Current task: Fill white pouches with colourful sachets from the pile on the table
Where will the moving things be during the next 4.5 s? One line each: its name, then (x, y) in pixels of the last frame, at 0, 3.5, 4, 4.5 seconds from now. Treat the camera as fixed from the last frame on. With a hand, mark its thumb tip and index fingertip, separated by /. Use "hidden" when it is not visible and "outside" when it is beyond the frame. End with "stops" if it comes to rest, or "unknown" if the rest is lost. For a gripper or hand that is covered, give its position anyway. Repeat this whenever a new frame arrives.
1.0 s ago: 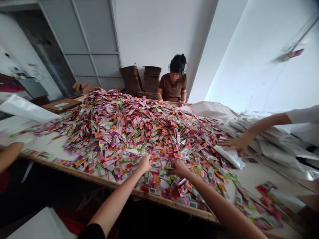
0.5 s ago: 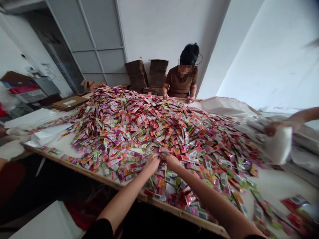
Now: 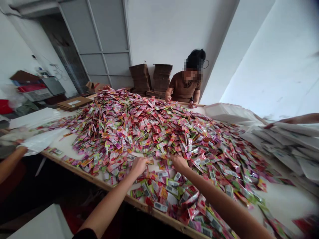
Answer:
bunch of colourful sachets: (172, 159) (211, 165) (202, 174) hidden
bunch of colourful sachets: (149, 161) (153, 160) (152, 163) (157, 157)
left hand: (147, 163)/(146, 163) (160, 166)/(156, 162) (156, 173)/(154, 166) (166, 163)/(160, 162)
right hand: (174, 163)/(171, 161) (210, 172)/(209, 168) (204, 185)/(198, 177) unknown

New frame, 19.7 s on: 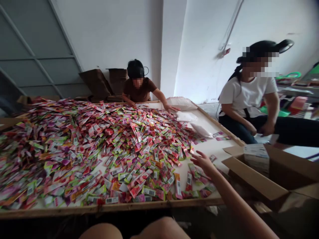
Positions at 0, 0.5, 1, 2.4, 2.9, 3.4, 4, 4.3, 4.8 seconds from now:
bunch of colourful sachets: hidden hidden hidden hidden hidden (126, 153) (117, 160) (121, 160) (133, 142)
bunch of colourful sachets: hidden hidden hidden hidden hidden (138, 146) (142, 148) (144, 150) (148, 143)
right hand: (192, 154)/(195, 150) (177, 162)/(178, 159) (160, 160)/(154, 157) (146, 166)/(144, 164) (133, 168)/(133, 163) (137, 151)/(138, 149) unknown

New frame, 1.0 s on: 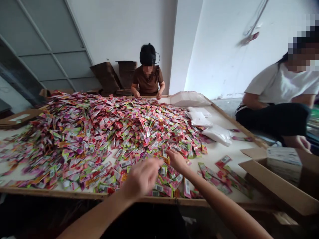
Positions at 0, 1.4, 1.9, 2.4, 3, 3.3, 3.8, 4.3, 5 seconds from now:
bunch of colourful sachets: hidden hidden hidden (135, 146) (128, 152) (131, 152) (143, 135) (131, 141) (140, 137)
bunch of colourful sachets: hidden hidden hidden (148, 140) (152, 143) (155, 144) (158, 137) (159, 139) (150, 130)
left hand: (150, 168)/(153, 162) (139, 162)/(136, 162) (138, 160)/(136, 156) (139, 147)/(136, 146) (131, 151)/(134, 155) (134, 152)/(137, 155) (142, 139)/(144, 136) (130, 146)/(134, 141) (143, 140)/(142, 136)
right hand: (170, 156)/(164, 152) (156, 160)/(153, 158) (143, 161)/(142, 156) (146, 144)/(147, 143) unknown

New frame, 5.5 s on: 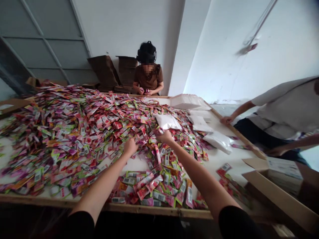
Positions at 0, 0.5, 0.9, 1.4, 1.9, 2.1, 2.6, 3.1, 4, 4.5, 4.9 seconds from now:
bunch of colourful sachets: (135, 141) (157, 151) (147, 152) (153, 163) (148, 168) (146, 170) (169, 181) (152, 170) (152, 159) (142, 149) (147, 140)
bunch of colourful sachets: (159, 133) (171, 142) (174, 145) (193, 162) (200, 181) (211, 181) (201, 187) (197, 180) (174, 165) (170, 148) (179, 145)
left hand: (140, 143)/(137, 139) (153, 159)/(161, 156) (149, 156)/(149, 154) (156, 156)/(159, 159) unknown
right hand: (156, 136)/(158, 134) (171, 147)/(169, 145) (169, 148)/(170, 148) (196, 155)/(185, 154) (196, 183)/(185, 178) (207, 175)/(201, 175) (190, 189)/(192, 185) (191, 183)/(193, 182) (172, 170)/(172, 163) (175, 154)/(172, 148) (177, 148)/(178, 146)

